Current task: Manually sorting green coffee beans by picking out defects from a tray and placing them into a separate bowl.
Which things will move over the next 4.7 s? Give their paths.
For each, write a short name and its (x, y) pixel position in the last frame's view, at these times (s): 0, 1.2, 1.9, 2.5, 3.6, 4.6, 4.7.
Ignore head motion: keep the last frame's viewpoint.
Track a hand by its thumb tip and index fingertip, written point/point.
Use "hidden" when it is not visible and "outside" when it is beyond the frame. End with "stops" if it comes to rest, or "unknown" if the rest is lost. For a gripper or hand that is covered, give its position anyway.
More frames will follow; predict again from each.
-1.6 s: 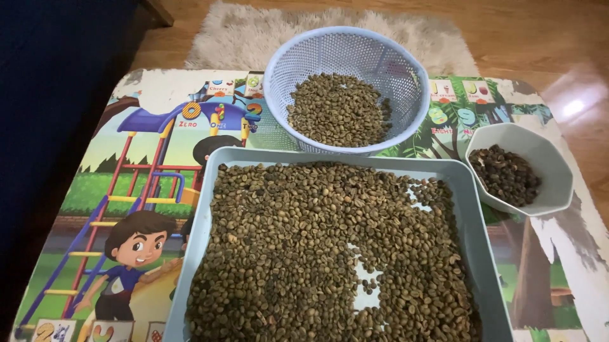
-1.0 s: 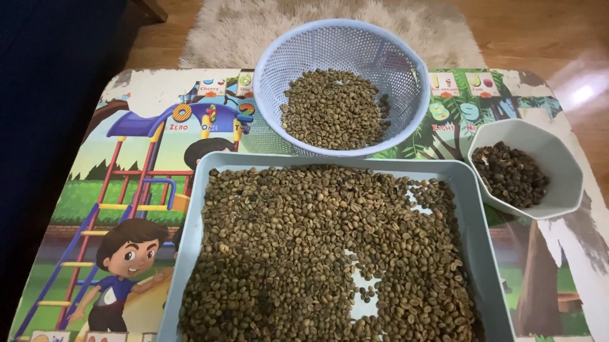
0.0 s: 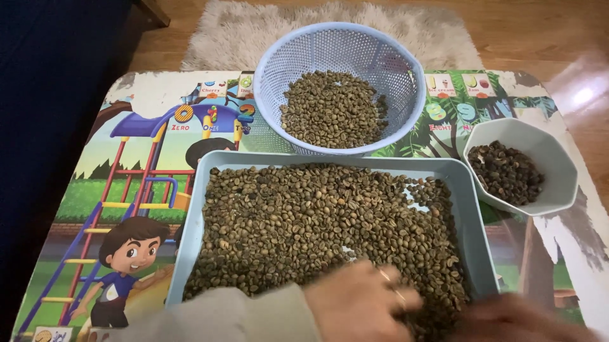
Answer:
left hand: (396, 330)/(397, 335) (362, 299)/(352, 303) (336, 290)/(337, 290) (350, 297)/(350, 301) (343, 314)/(340, 316) (347, 287)/(350, 289) (350, 283)/(353, 283)
right hand: (459, 338)/(441, 331) (424, 308)/(418, 298) (382, 321)/(382, 315) (425, 322)/(417, 312) (374, 338)/(375, 327) (418, 309)/(413, 310) (435, 296)/(430, 297)

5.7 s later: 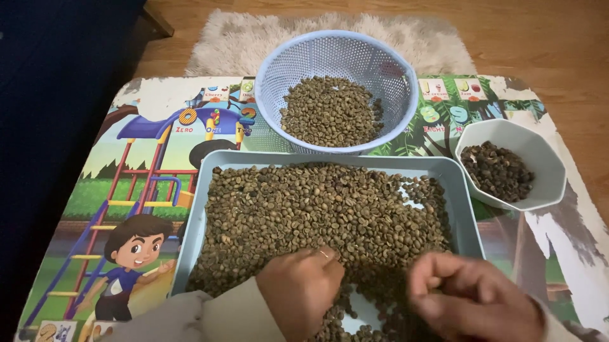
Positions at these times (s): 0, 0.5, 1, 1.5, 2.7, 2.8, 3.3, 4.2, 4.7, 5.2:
handful of green coffee beans: hidden (312, 274) (305, 272) (298, 271) (316, 269) hidden hidden hidden (297, 271) (312, 271)
left hand: (332, 276)/(330, 271) (320, 284)/(321, 275) (316, 298)/(319, 292) (309, 289)/(315, 281) (326, 277)/(324, 278) (329, 282)/(329, 278) (321, 263)/(322, 272) (311, 268)/(316, 268) (307, 258)/(318, 263) (313, 280)/(321, 270)
right hand: (420, 311)/(411, 307) (352, 304)/(347, 297) (407, 305)/(405, 303) (382, 305)/(380, 296) (356, 294)/(356, 286) (354, 294)/(356, 284) (380, 287)/(378, 294) (391, 266)/(381, 271) (353, 283)/(352, 274) (429, 251)/(424, 264)

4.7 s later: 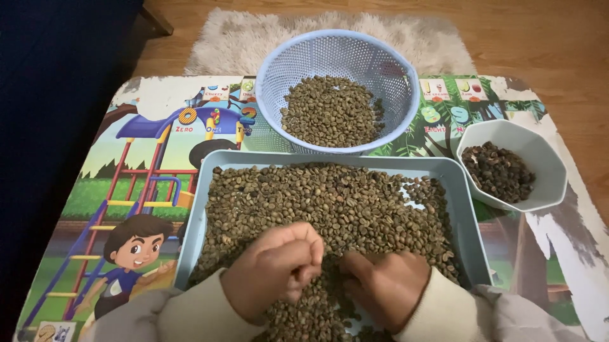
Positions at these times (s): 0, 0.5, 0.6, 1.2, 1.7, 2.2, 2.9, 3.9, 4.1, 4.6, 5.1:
handful of green coffee beans: (297, 272) (312, 272) (316, 272) (335, 272) (338, 275) (342, 278) hidden (310, 266) (337, 251) hidden hidden
left hand: (307, 259)/(318, 264) (313, 280)/(321, 270) (318, 268)/(319, 268) (353, 285)/(359, 286) (359, 288)/(361, 281) (359, 265)/(366, 268) (350, 289)/(345, 288) (326, 255)/(330, 257) (353, 260)/(361, 266) (337, 257)/(348, 246) (345, 272)/(349, 276)
right hand: (353, 283)/(353, 274) (431, 252)/(425, 266) (409, 261)/(405, 280) (392, 299)/(387, 291) (411, 293)/(403, 283) (398, 301)/(394, 291) (381, 313)/(376, 301) (382, 289)/(378, 278) (381, 286)/(378, 273) (408, 257)/(402, 264) (383, 289)/(378, 276)

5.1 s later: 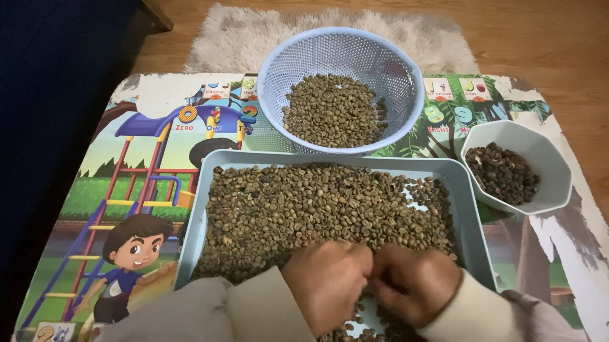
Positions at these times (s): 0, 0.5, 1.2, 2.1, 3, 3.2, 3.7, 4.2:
left hand: (348, 275)/(352, 279) (362, 285)/(359, 278) (355, 280)/(353, 274) (349, 248)/(350, 255) (328, 271)/(335, 260) (321, 270)/(334, 261) (338, 252)/(347, 256) (329, 282)/(342, 262)
right hand: (385, 292)/(380, 279) (401, 267)/(395, 272) (413, 281)/(408, 272) (426, 272)/(407, 282) (366, 264)/(359, 247) (385, 260)/(374, 247) (386, 283)/(374, 270) (383, 288)/(382, 268)

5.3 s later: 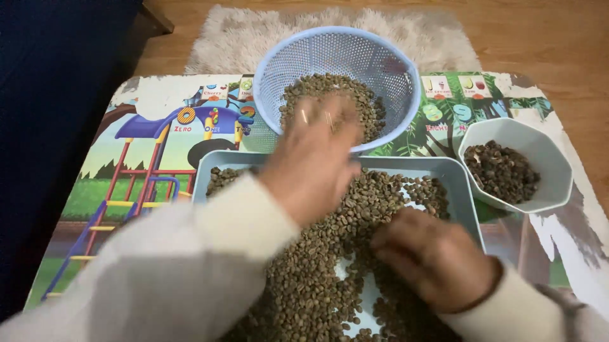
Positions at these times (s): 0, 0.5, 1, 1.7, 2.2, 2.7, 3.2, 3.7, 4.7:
left hand: (353, 162)/(353, 128) (326, 270)/(339, 259) (334, 246)/(338, 247) (341, 261)/(339, 266) (338, 277)/(338, 275) (317, 278)/(322, 276) (340, 277)/(341, 280) (347, 283)/(346, 280) (355, 281)/(356, 277)
right hand: (385, 255)/(377, 245) (374, 273)/(373, 260) (377, 273)/(371, 262) (432, 252)/(423, 246) (366, 278)/(364, 267) (389, 278)/(379, 277) (412, 286)/(408, 267) (387, 286)/(383, 280) (382, 282)/(374, 271)

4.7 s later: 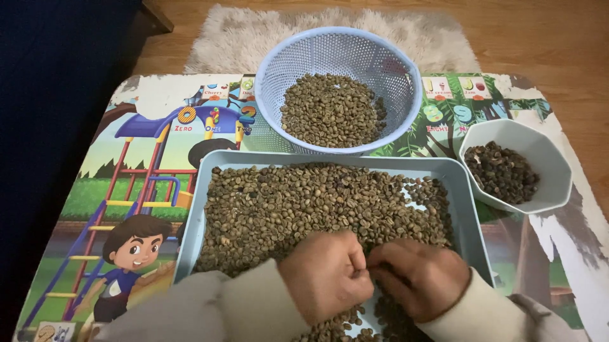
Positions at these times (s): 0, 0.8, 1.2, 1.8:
left hand: (356, 276)/(356, 272) (342, 294)/(340, 291) (332, 269)/(332, 268) (329, 270)/(330, 267)
right hand: (383, 277)/(375, 266) (399, 269)/(396, 265) (363, 293)/(354, 285) (392, 280)/(379, 275)

